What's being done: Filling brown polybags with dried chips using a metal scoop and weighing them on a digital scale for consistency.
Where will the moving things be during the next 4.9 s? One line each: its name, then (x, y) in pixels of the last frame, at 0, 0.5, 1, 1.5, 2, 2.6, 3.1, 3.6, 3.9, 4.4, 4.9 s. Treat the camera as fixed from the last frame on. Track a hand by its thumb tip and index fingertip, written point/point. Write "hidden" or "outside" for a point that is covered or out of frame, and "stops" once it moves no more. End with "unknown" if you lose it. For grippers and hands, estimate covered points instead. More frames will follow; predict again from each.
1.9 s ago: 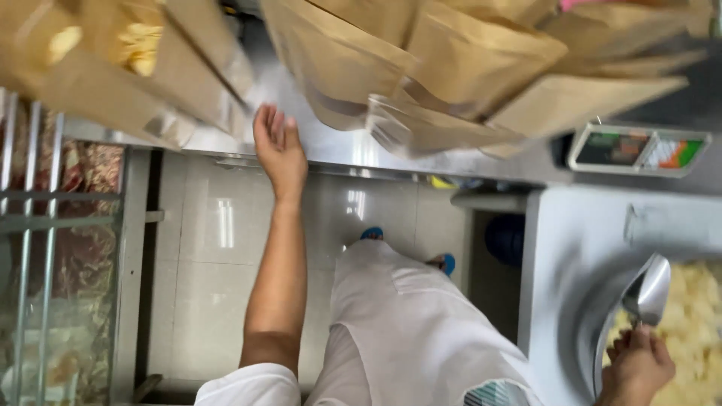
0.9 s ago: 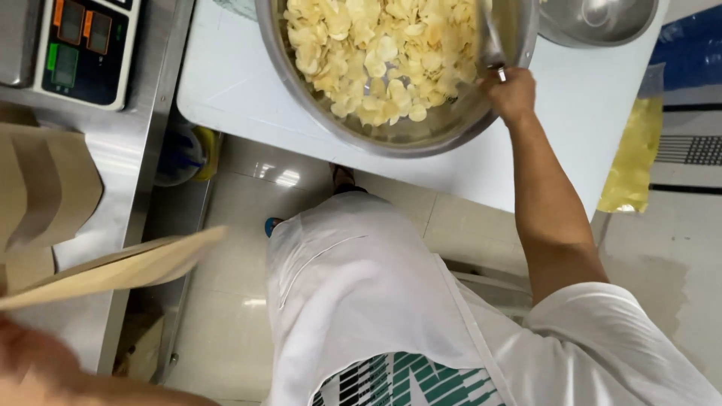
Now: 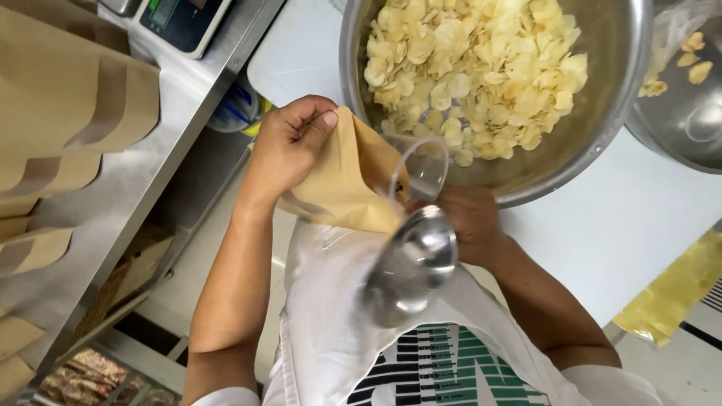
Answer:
metal scoop: (412, 265) (353, 175) (474, 68) (473, 108) (399, 79) (558, 62) (600, 28) outside outside (478, 98) (400, 130)
brown paper pouch: (344, 178) (325, 119) (315, 84) (258, 44) (257, 15) outside (476, 33) (513, 11) outside outside outside
clear plastic cup funnel: (415, 169) (373, 131) (356, 68) (276, 11) outside outside (553, 19) outside outside outside outside
left hand: (332, 118)/(341, 118) (326, 81)/(334, 84) (282, 33)/(291, 31) (197, 5)/(194, 5) outside outside (464, 18)/(484, 6) (479, 4)/outside outside outside outside
right hand: (410, 218)/(412, 201) (367, 191)/(398, 198) (457, 128)/(466, 123) (480, 133)/(479, 141) (410, 97)/(412, 94) (583, 107)/(572, 92) (704, 54)/(678, 60) outside outside (496, 130)/(495, 118) (420, 146)/(415, 145)

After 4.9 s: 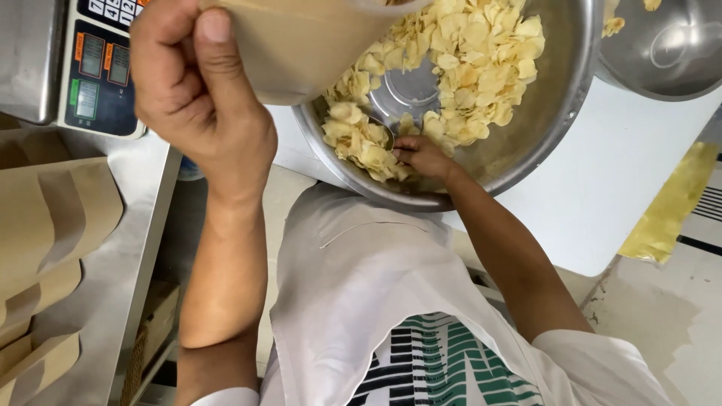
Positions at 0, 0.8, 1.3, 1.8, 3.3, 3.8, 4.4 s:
metal scoop: (370, 142) (643, 23) (614, 9) (407, 78) (664, 4) (439, 89) (365, 84)
brown paper pouch: (305, 47) (424, 27) (355, 42) (199, 17) (373, 77) (233, 48) (234, 66)
clear plastic cup funnel: outside outside outside outside (442, 30) (244, 43) (244, 67)
left hand: (206, 22)/(211, 12) (368, 31)/(380, 10) (279, 36)/(285, 23) (109, 26)/(100, 10) (312, 71)/(323, 57) (125, 85)/(121, 77) (123, 101)/(117, 89)
right hand: (395, 153)/(390, 153) outside (669, 97)/(646, 58) (417, 116)/(414, 106) outside (449, 120)/(446, 124) (370, 81)/(369, 84)

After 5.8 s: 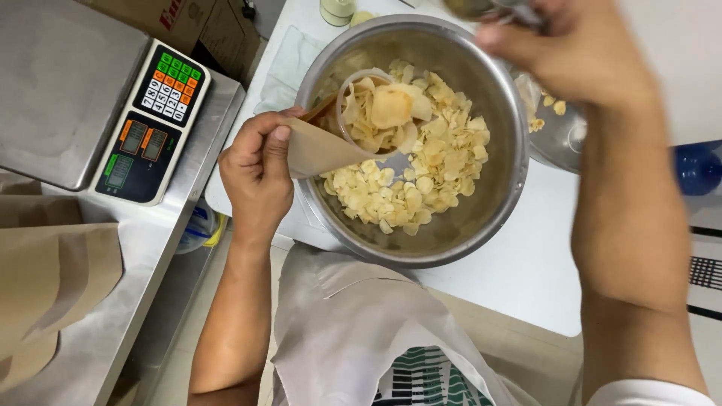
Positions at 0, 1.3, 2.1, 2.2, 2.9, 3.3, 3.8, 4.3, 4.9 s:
metal scoop: (485, 9) (471, 38) (465, 97) (470, 114) (525, 171) (585, 222) (517, 148) (358, 184) (376, 177)
brown paper pouch: (327, 138) (333, 137) (218, 161) (225, 159) (259, 168) (251, 173) (255, 168) (253, 170) (243, 167)
clear plastic cup funnel: (376, 113) (389, 49) (394, 125) (407, 134) (494, 191) (539, 225) (539, 225) (539, 225) hidden
left hand: (281, 125)/(291, 119) (263, 154)/(270, 146) (169, 203)/(171, 202) (186, 201)/(188, 200) (240, 213)/(226, 203) (222, 241)/(226, 240) (244, 222)/(233, 205) (238, 230)/(224, 215) (213, 212)/(214, 201)
right hand: (475, 43)/(472, 15) (426, 58)/(430, 81) (436, 129)/(435, 138) (448, 151)/(447, 158) (500, 196)/(501, 208) (547, 230)/(547, 237) (525, 188)/(528, 175) (392, 199)/(387, 192) (403, 194)/(403, 199)

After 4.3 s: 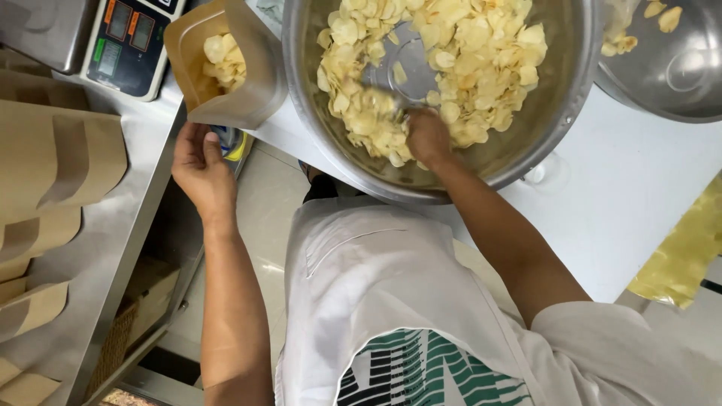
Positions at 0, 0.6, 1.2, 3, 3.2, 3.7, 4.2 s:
metal scoop: (375, 107) (383, 95) (216, 26) (434, 108) (410, 88) (355, 91) (390, 79)
brown paper pouch: (228, 65) (216, 60) (216, 54) hidden outside outside outside
left hand: (212, 133)/(196, 113) (185, 109)/(185, 97) (190, 108)/(191, 91) unknown
right hand: (411, 128)/(407, 120) (412, 119)/(410, 125) (276, 5)/(293, 26) (448, 133)/(455, 128) (423, 120)/(425, 108) (373, 123)/(371, 125) (417, 97)/(414, 104)

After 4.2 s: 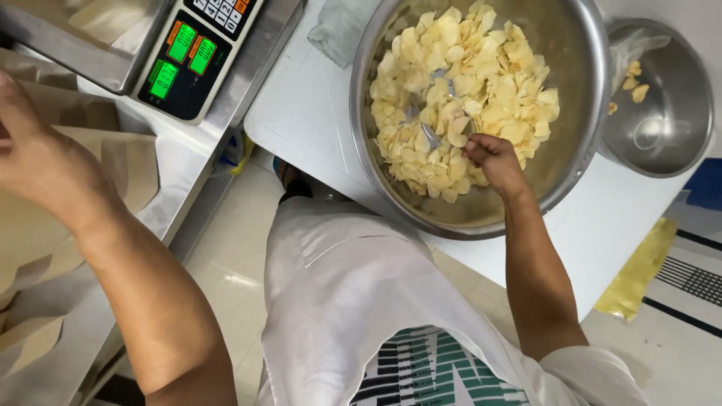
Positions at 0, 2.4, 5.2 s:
metal scoop: (442, 126) (495, 122) outside
brown paper pouch: (90, 17) outside outside
right hand: (466, 145)/(463, 152) (509, 154)/(506, 157) outside

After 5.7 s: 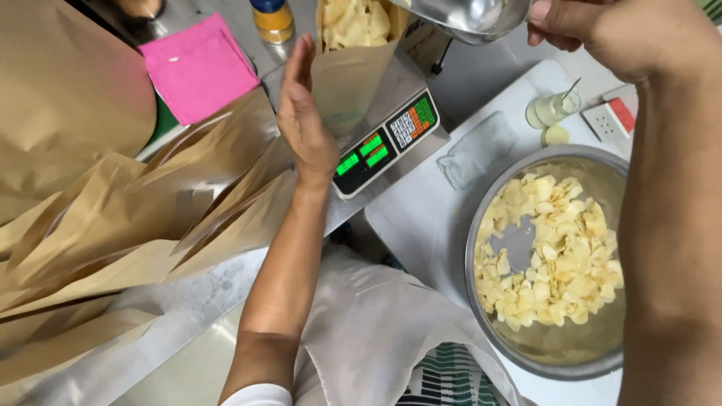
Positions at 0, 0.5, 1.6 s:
metal scoop: (468, 16) hidden (634, 272)
brown paper pouch: (352, 62) (352, 62) (527, 285)
left hand: (294, 89)/(299, 44) (279, 94)/(285, 47) (483, 279)/(477, 259)
right hand: (530, 10)/(542, 33) (593, 75)/(581, 81) (699, 313)/(697, 305)

